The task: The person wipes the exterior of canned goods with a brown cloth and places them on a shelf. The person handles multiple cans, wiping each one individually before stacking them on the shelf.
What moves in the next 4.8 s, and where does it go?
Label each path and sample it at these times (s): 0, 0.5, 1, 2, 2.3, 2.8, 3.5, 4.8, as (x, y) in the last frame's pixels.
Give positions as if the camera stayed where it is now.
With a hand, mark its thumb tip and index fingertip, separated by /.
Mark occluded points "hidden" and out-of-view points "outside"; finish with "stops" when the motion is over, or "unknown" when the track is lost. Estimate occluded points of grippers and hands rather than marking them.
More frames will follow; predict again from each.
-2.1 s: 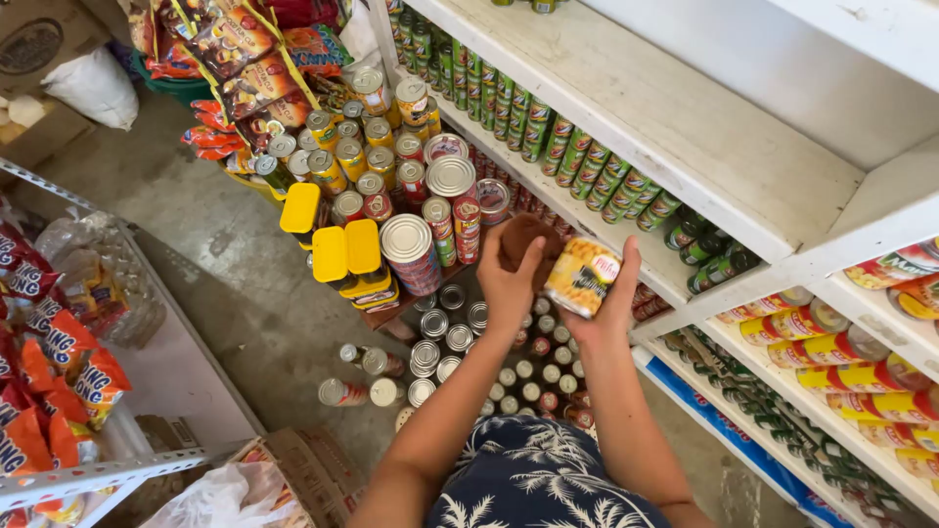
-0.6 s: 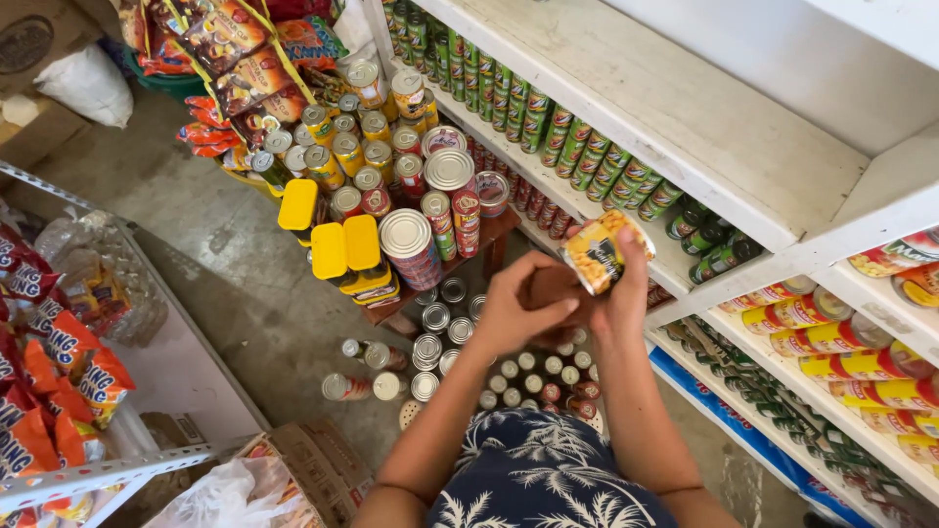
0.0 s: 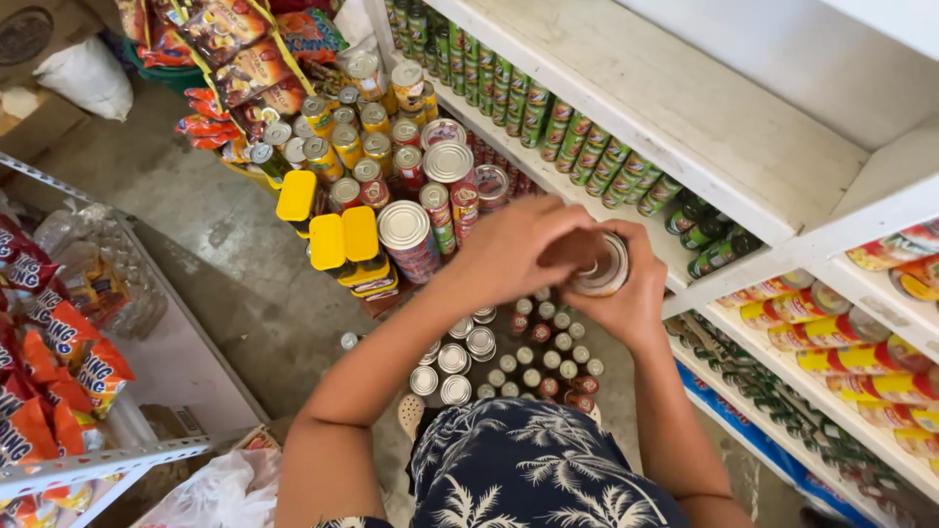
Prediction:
brown cloth: (569, 252) (570, 258) (564, 289) (564, 280) (564, 277) (569, 287) (577, 264) outside
yellow and black garbanzo can: (599, 265) (586, 275) (594, 276) (597, 276) (587, 282) (586, 285) (624, 280) outside
left hand: (569, 267)/(596, 226) (553, 270)/(590, 239) (545, 300)/(587, 276) (548, 315)/(573, 292) (561, 279)/(574, 257) (552, 295)/(567, 274) (574, 247)/(571, 229) outside
right hand: (563, 290)/(605, 227) (553, 298)/(587, 240) (560, 300)/(588, 239) (585, 278)/(597, 243) (571, 294)/(587, 248) (571, 293)/(582, 250) (636, 254)/(624, 249) outside

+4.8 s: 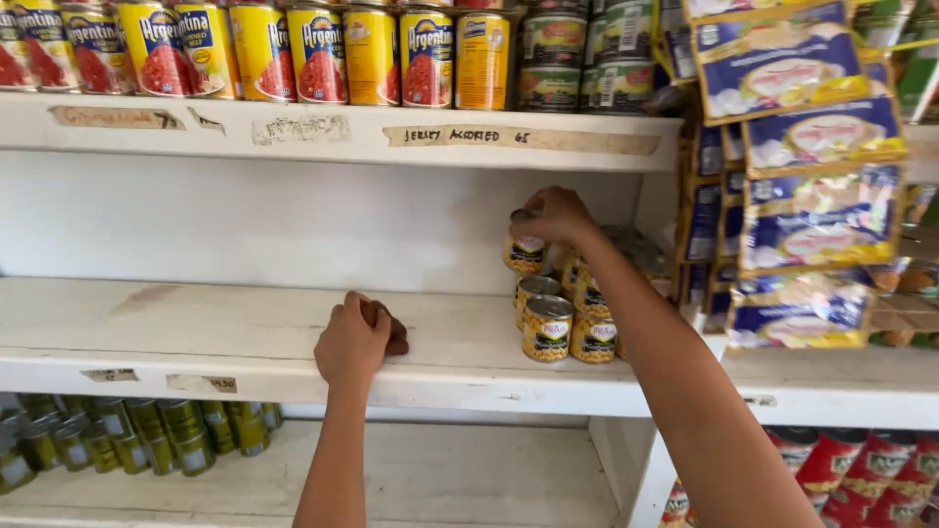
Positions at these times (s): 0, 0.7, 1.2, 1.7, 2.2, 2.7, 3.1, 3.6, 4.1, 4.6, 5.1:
brown cloth: (389, 329) (390, 329) (390, 332) (378, 339) outside outside outside outside outside outside outside
yellow and black garbanzo can: (525, 243) (539, 252) (541, 255) (526, 287) hidden hidden hidden hidden hidden hidden hidden
left hand: (384, 315)/(368, 310) (385, 320)/(370, 312) (383, 323)/(369, 314) (373, 327)/(355, 319) outside outside outside outside outside outside outside
right hand: (505, 232)/(525, 214) (526, 250)/(535, 235) (534, 246)/(537, 234) (489, 249)/(495, 224) outside outside outside outside outside outside outside

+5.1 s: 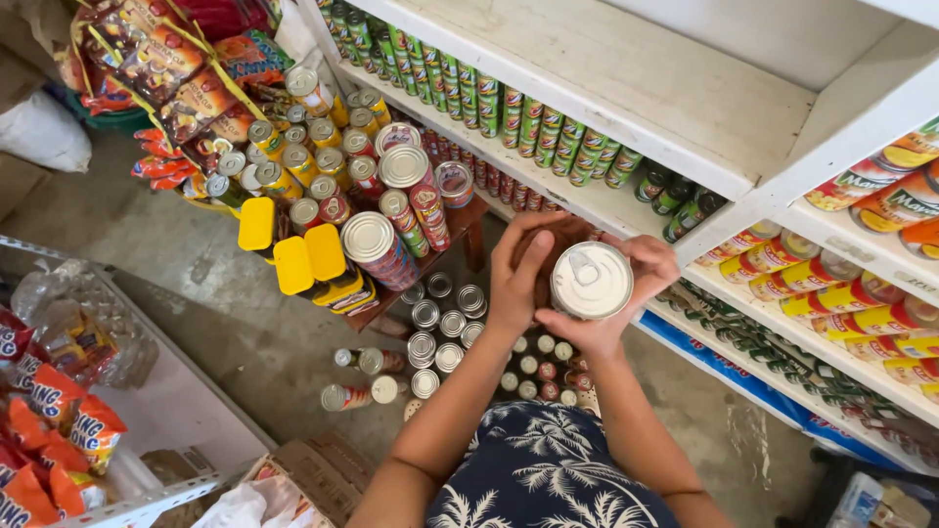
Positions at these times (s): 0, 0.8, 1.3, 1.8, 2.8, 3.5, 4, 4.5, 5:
brown cloth: (555, 243) (570, 288) (549, 273) (556, 292) (455, 298) hidden hidden (545, 308) (515, 298)
yellow and black garbanzo can: (591, 280) (599, 256) (595, 276) (622, 212) (551, 307) (554, 320) (552, 315) (549, 309) (541, 314)
left hand: (548, 233)/(563, 213) (606, 310)/(592, 279) (574, 263)/(567, 237) (544, 259)/(548, 245) (485, 313)/(461, 256) (565, 309)/(561, 293) (556, 338)/(570, 321) (516, 322)/(542, 313) (537, 310)/(525, 273)
right hand: (529, 316)/(635, 247) (609, 241)/(619, 228) (606, 253)/(600, 225) (699, 187)/(647, 164) (526, 317)/(589, 264) (534, 319)/(560, 262) (526, 325)/(557, 272) (530, 316)/(563, 273) (525, 313)/(552, 279)

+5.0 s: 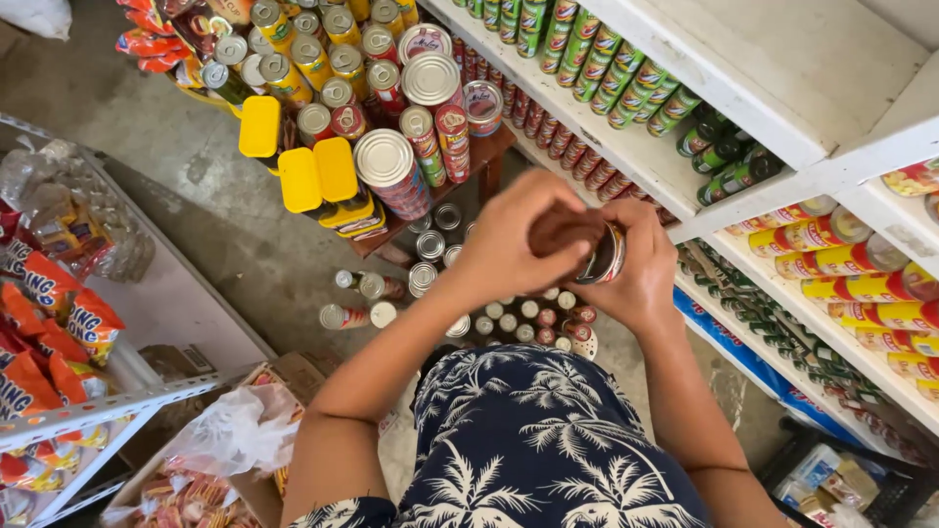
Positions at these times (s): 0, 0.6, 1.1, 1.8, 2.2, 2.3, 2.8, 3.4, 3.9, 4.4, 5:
brown cloth: (565, 235) (566, 216) (555, 229) (541, 245) (550, 252) (550, 246) (551, 263) (553, 282) (598, 287) (596, 248) (640, 280)
yellow and black garbanzo can: (602, 254) (607, 248) (606, 249) (602, 254) (597, 262) (597, 257) (596, 263) (602, 266) (643, 227) (647, 247) (644, 193)
left hand: (588, 251)/(582, 208) (557, 260)/(574, 258) (567, 263)/(589, 236) (548, 211)/(563, 177) (574, 257)/(574, 236) (569, 237)/(571, 223) (556, 260)/(561, 244) (564, 303)/(572, 290) (631, 275)/(642, 252) (624, 237)/(634, 217) (662, 264)/(678, 247)
right hand: (564, 255)/(604, 220) (566, 263)/(611, 211) (563, 254)/(607, 212) (560, 259)/(610, 223) (568, 252)/(600, 231) (566, 251)/(608, 226) (574, 256)/(607, 231) (562, 293)/(604, 233) (652, 233)/(613, 223) (666, 212)/(626, 203) (687, 168)/(635, 184)

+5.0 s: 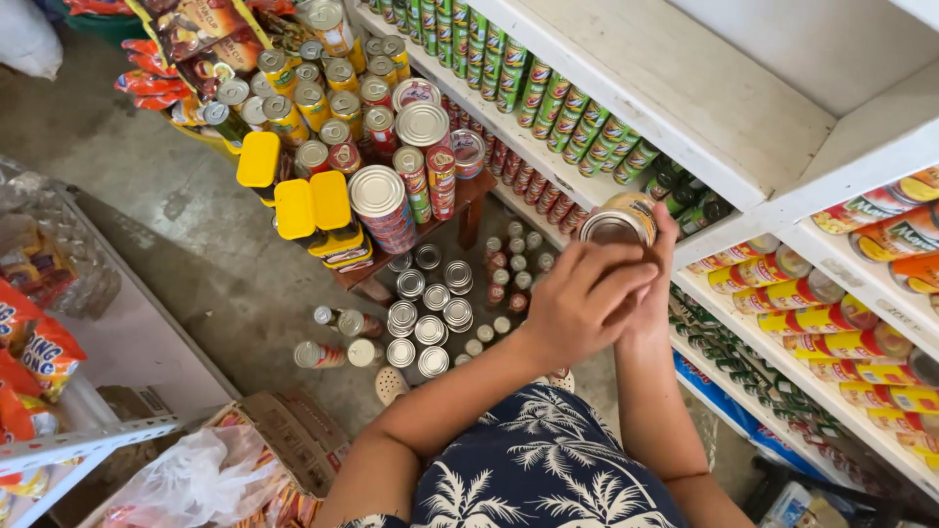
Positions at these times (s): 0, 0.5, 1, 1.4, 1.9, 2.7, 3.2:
brown cloth: (622, 301) (608, 295) (601, 325) (579, 234) (633, 229) outside outside
yellow and black garbanzo can: (622, 226) (637, 233) (640, 234) (628, 257) (706, 168) outside outside
left hand: (641, 287)/(655, 271) (632, 279)/(637, 265) (644, 323)/(647, 305) (570, 195)/(564, 190) (660, 139)/(666, 141) outside outside
right hand: (660, 204)/(614, 217) (667, 215)/(628, 210) (658, 211)/(627, 211) (639, 252)/(663, 224) (680, 197)/(736, 117) outside outside

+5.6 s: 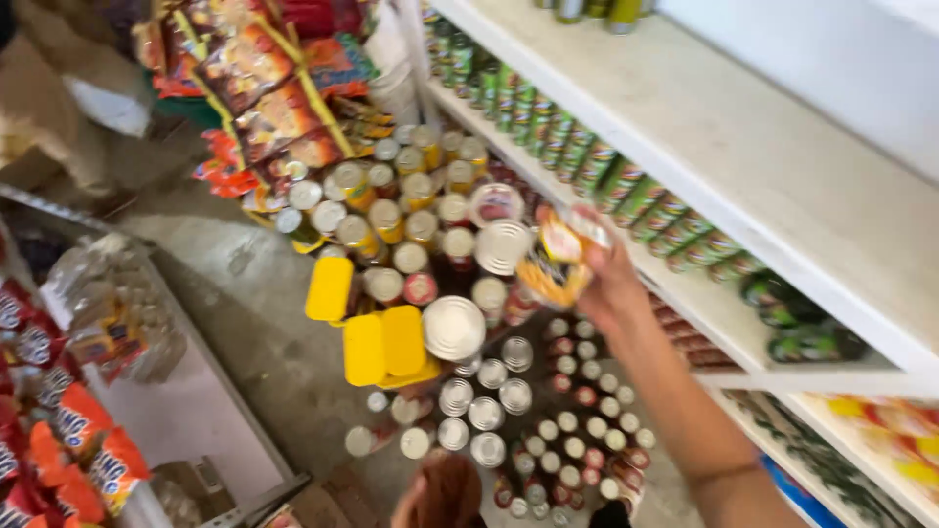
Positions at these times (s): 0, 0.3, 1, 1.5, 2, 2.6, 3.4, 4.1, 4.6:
brown cloth: (445, 491) (750, 461) outside outside outside (776, 522) (757, 484) outside outside
yellow and black garbanzo can: (562, 260) (914, 484) outside outside outside outside outside outside outside
left hand: (426, 470)/(450, 498) (783, 518)/(759, 416) outside outside outside (786, 510)/(767, 453) (778, 470)/(743, 418) outside/(816, 512) outside
right hand: (592, 251)/(577, 207) (842, 401)/(788, 355) (915, 503)/(897, 469) outside/(872, 475) (920, 513)/(875, 451) (855, 494)/(831, 457) (881, 487)/(819, 425) (937, 470)/(820, 412) (874, 481)/(805, 461)

